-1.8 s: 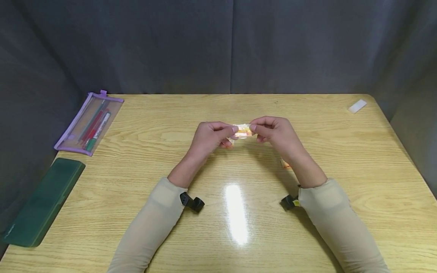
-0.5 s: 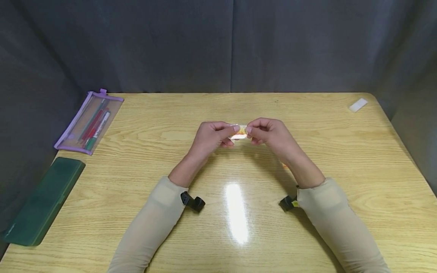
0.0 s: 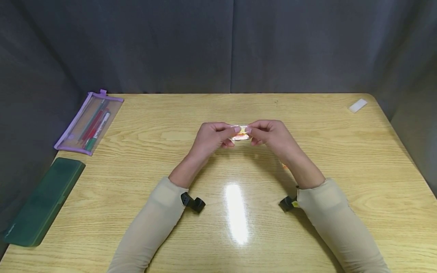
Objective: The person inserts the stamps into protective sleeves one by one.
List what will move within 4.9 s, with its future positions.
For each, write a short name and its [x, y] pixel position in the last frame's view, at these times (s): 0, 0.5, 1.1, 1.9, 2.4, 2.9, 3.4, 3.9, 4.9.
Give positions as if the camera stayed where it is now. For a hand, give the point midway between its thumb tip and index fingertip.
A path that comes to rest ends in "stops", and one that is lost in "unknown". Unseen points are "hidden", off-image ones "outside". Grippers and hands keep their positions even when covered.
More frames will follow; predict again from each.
orange stamp in clear sleeve: [241, 133] [240, 133] [242, 137] [240, 136] [242, 134] [246, 130] [255, 132] [261, 133] [254, 141]
left hand: [238, 131] [239, 131] [240, 134] [237, 133] [236, 132] [239, 130] [246, 131] [250, 132] [245, 133]
right hand: [245, 131] [244, 131] [244, 132] [243, 133] [248, 132] [252, 130] [261, 130] [267, 132] [265, 134]

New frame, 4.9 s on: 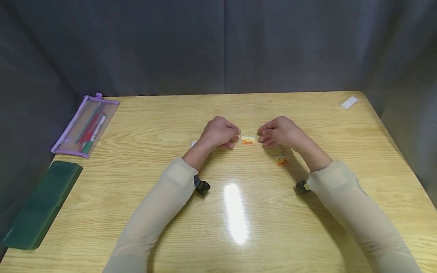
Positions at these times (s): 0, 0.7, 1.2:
left hand: [240, 132] [257, 128] [276, 136]
right hand: [259, 133] [283, 137] [287, 152]

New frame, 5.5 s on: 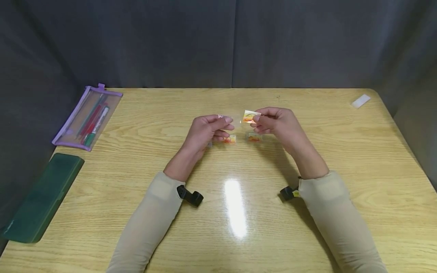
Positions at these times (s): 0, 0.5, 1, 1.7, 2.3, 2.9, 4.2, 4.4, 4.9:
yellow and orange stamp: [252, 117] [251, 115] [250, 114] [249, 115] [246, 120] [246, 121] [243, 125] [244, 125] [247, 121]
right hand: [252, 119] [251, 118] [250, 116] [249, 117] [247, 123] [247, 124] [246, 127] [245, 127] [248, 121]

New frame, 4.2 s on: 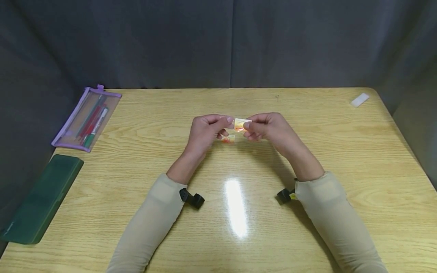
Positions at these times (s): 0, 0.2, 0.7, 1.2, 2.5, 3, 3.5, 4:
right hand: [244, 127] [244, 126] [247, 121] [250, 117] [246, 118] [246, 118] [245, 121] [245, 123]

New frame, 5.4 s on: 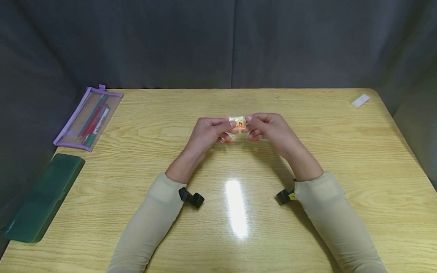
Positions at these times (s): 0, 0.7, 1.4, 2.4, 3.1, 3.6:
yellow and orange stamp: [238, 124] [242, 126] [242, 126] [248, 124] [280, 131] [287, 136]
clear plastic sleeve: [237, 124] [241, 126] [242, 126] [248, 124] [280, 131] [287, 136]
left hand: [235, 124] [236, 125] [237, 126] [238, 123] [270, 128] [273, 136]
right hand: [245, 123] [245, 124] [245, 124] [255, 121] [284, 127] [291, 132]

